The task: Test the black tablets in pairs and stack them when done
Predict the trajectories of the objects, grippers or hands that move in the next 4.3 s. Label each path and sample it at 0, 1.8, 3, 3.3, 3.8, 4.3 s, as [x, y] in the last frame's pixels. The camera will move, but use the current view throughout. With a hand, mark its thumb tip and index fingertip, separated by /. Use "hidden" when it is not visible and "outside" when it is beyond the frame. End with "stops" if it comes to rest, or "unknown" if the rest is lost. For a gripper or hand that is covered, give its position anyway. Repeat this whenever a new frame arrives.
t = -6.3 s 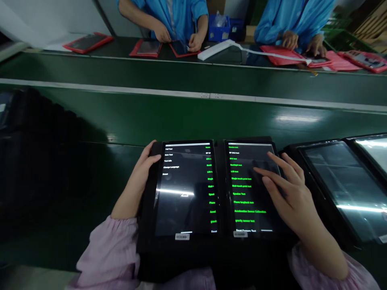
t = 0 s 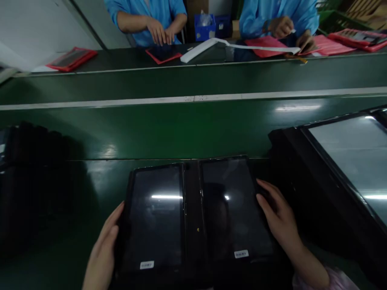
black tray with two tablets: [193, 217] [200, 193] stops
right hand: [257, 190]/[252, 180] [273, 213]/[261, 209] [229, 237]/[218, 231] [227, 235]/[215, 230] [232, 228]/[222, 227] [250, 180]/[241, 178]

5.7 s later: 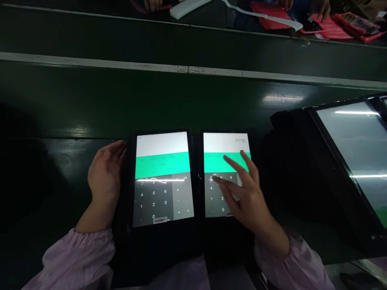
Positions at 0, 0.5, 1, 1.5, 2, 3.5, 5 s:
left hand: [113, 146]/[117, 145] [115, 147]/[116, 147] [117, 146]/[124, 144] [119, 157]/[135, 152] [140, 171]/[137, 148] [136, 162]/[137, 147] [132, 155]/[133, 139]
right hand: [226, 181]/[215, 177] [248, 167]/[237, 162] [236, 168]/[226, 163] [178, 168]/[176, 164] [180, 171]/[175, 167] [222, 156]/[217, 150] [214, 187]/[206, 183]

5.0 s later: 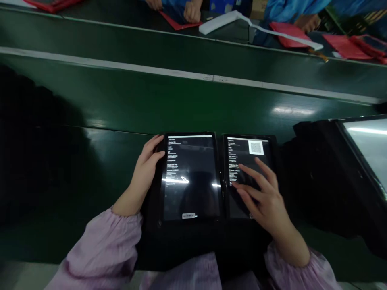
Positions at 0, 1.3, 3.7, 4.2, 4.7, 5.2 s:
black tray with two tablets: hidden hidden outside [128, 171] [222, 177] [218, 178]
left hand: [163, 150]/[164, 137] [165, 142]/[165, 133] [15, 165]/[24, 157] unknown
right hand: [240, 187]/[230, 184] [271, 166]/[258, 160] [291, 158]/[289, 162] [320, 157]/[296, 150] [306, 188]/[297, 169] [281, 152]/[276, 142]

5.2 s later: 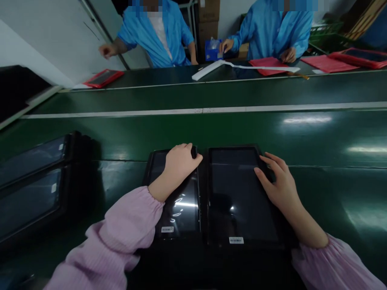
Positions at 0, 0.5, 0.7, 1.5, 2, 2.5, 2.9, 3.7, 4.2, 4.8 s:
left hand: [195, 154]/[192, 154] [156, 163]/[153, 151] [136, 195]/[147, 187] [153, 196]/[135, 182] [155, 215]/[141, 187] [155, 201]/[131, 187] [157, 217]/[136, 187] [157, 213]/[132, 186] [140, 210]/[139, 189] [149, 217]/[141, 190]
right hand: [255, 168]/[256, 159] [277, 184]/[271, 176] [284, 201]/[271, 193] [276, 253]/[253, 244] [273, 233]/[256, 220] [271, 236]/[255, 227] [270, 235]/[253, 232] [262, 244]/[247, 246] [241, 234]/[231, 231] [235, 233]/[224, 231]

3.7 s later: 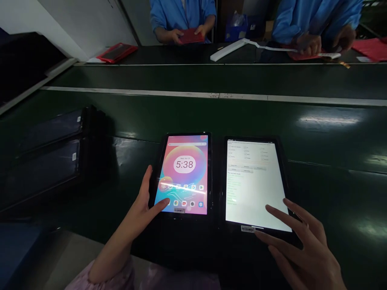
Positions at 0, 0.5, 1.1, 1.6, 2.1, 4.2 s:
left hand: [168, 191]/[145, 164] [153, 187]/[151, 168] [161, 194]/[153, 169] [159, 194]/[155, 168] [161, 195]/[155, 168] [156, 171]/[156, 164]
right hand: [275, 235]/[257, 235] [253, 223]/[242, 218] [246, 220]/[234, 217] [259, 219]/[244, 216] [258, 217]/[244, 215] [243, 191]/[233, 182]

